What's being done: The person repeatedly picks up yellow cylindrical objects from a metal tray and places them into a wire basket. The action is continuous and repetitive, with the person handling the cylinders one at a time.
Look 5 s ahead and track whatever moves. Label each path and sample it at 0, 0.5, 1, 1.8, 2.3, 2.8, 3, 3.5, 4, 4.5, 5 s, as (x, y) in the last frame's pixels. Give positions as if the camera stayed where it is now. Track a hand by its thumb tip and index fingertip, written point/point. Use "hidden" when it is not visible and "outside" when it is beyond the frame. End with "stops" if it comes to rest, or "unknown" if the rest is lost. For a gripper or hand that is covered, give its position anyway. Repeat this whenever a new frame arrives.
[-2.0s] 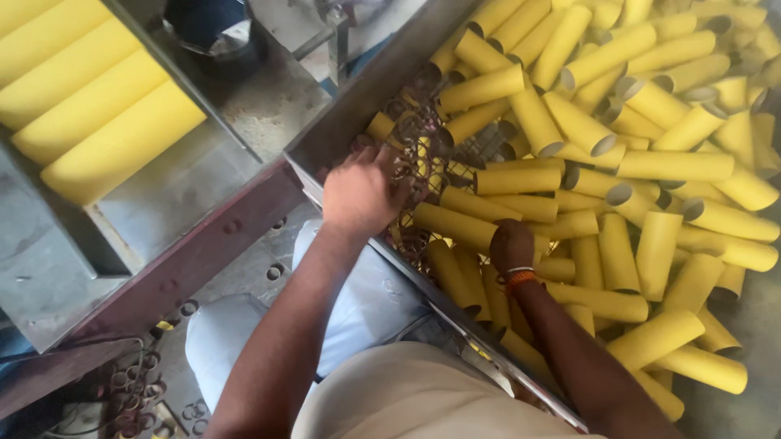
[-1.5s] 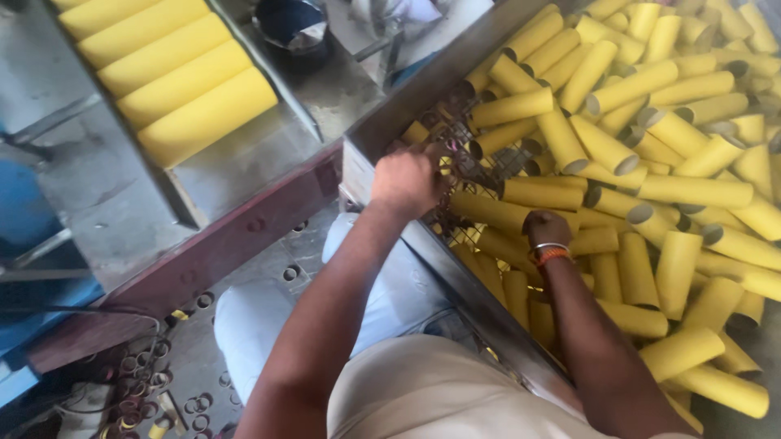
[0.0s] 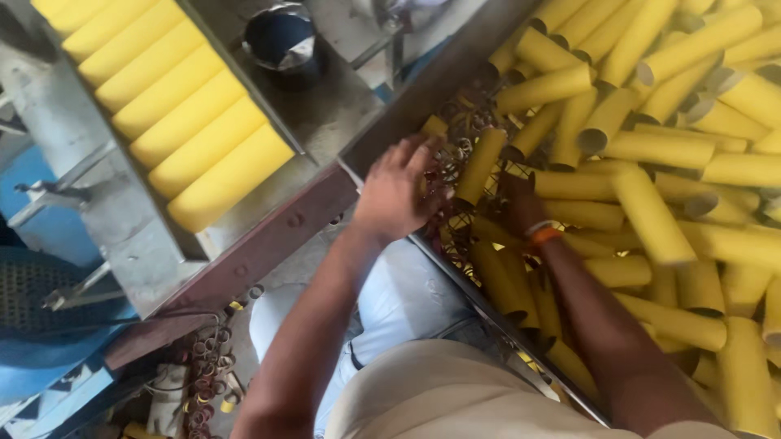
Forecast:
pair of yellow tubes: hidden (517, 209) (501, 216) (291, 192) (262, 173) (201, 165) stops
pair of yellow tubes: hidden hidden hidden hidden hidden (520, 203) (522, 205) (537, 208) (459, 162) (321, 199) (231, 195)
left hand: (446, 191)/(432, 135) (452, 195)/(444, 156) (457, 185)/(443, 152) (263, 265)/(237, 255) (301, 216)/(238, 145) (426, 201)/(428, 169) (451, 216)/(444, 182) (458, 215)/(452, 180) (404, 249)/(360, 192) (223, 263)/(214, 256) (282, 230)/(199, 152)
right hand: (490, 208)/(500, 178) (551, 224)/(548, 211) (546, 209)/(538, 200) (361, 142)/(359, 106) (347, 129)/(330, 113) (530, 223)/(538, 209) (521, 215)/(550, 198) (562, 196)/(579, 181) (558, 128)/(578, 89) (401, 140)/(403, 105) (274, 138)/(264, 124)

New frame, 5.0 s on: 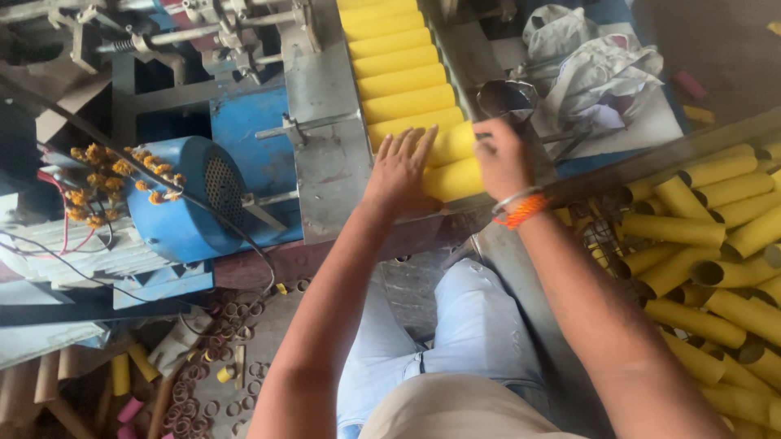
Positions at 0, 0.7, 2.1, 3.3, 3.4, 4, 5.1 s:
pair of yellow tubes: (445, 162) (401, 98) stops
pair of yellow tubes: hidden hidden (698, 212) (427, 168) (418, 167) (417, 141) (417, 141)
pair of yellow tubes: hidden hidden hidden hidden hidden (533, 266) (630, 214)
left hand: (442, 211)/(428, 127) (548, 237)/(558, 190) (575, 248)/(566, 197) (418, 212)/(409, 139) (447, 192)/(439, 126) (576, 249)/(574, 220) (494, 238)/(485, 242)
right hand: (481, 143)/(479, 130) (586, 328)/(594, 320) (765, 235)/(774, 222) (606, 213)/(601, 199) (616, 244)/(613, 234) (550, 246)/(559, 221) (724, 204)/(725, 190)

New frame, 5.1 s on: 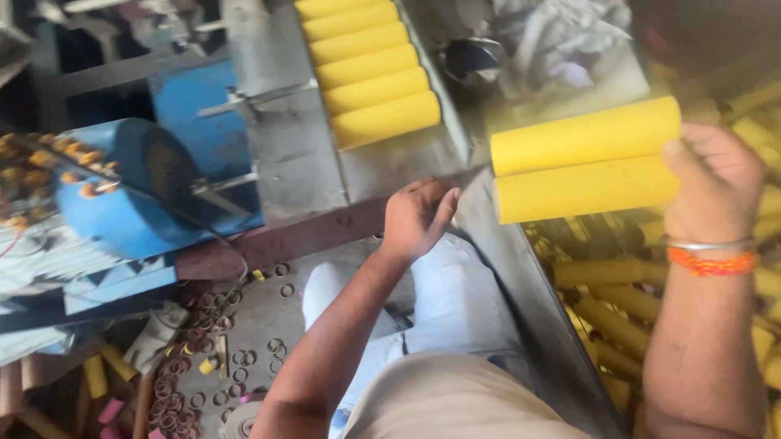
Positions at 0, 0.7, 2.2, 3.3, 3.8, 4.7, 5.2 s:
pair of yellow tubes: (586, 161) (392, 128) (363, 87) stops
pair of yellow tubes: hidden hidden hidden (457, 141) (397, 144) (370, 110) (370, 110)
left hand: (454, 195)/(447, 201) (398, 176)/(375, 95) (538, 226)/(536, 201) (368, 169)/(331, 130) (394, 187)/(373, 112) (537, 216)/(537, 194) (539, 214)/(537, 195)
right hand: (672, 143)/(673, 129) (427, 107)/(426, 85) (573, 273)/(573, 274) (518, 131)/(520, 114) (502, 131)/(499, 113) (535, 216)/(563, 205) (539, 213)/(542, 205)

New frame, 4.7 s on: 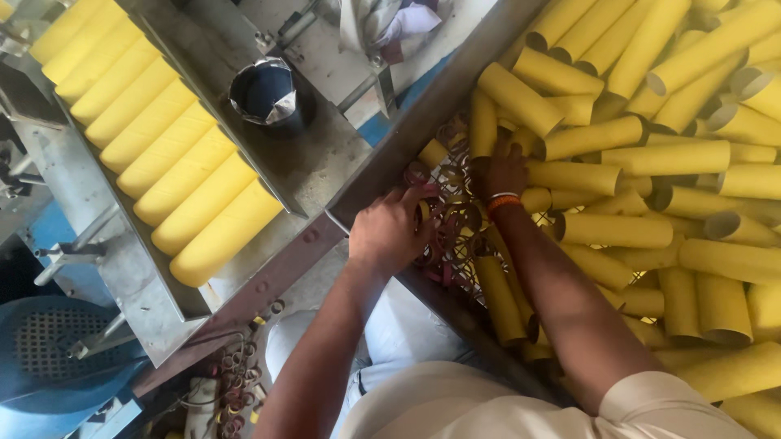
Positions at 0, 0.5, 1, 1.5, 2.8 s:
pair of yellow tubes: (484, 128) (482, 127) (426, 253) (334, 234) (201, 249)
yellow tube: (592, 138) (592, 138) hidden hidden (576, 151)
left hand: (434, 220)/(427, 190) (434, 218)/(426, 194) (390, 242)/(377, 215) (240, 327)/(237, 346) (431, 249)/(414, 203)
right hand: (474, 170)/(500, 143) (479, 161)/(480, 150) (550, 180)/(550, 144) (456, 148)/(455, 136) (524, 164)/(528, 176)

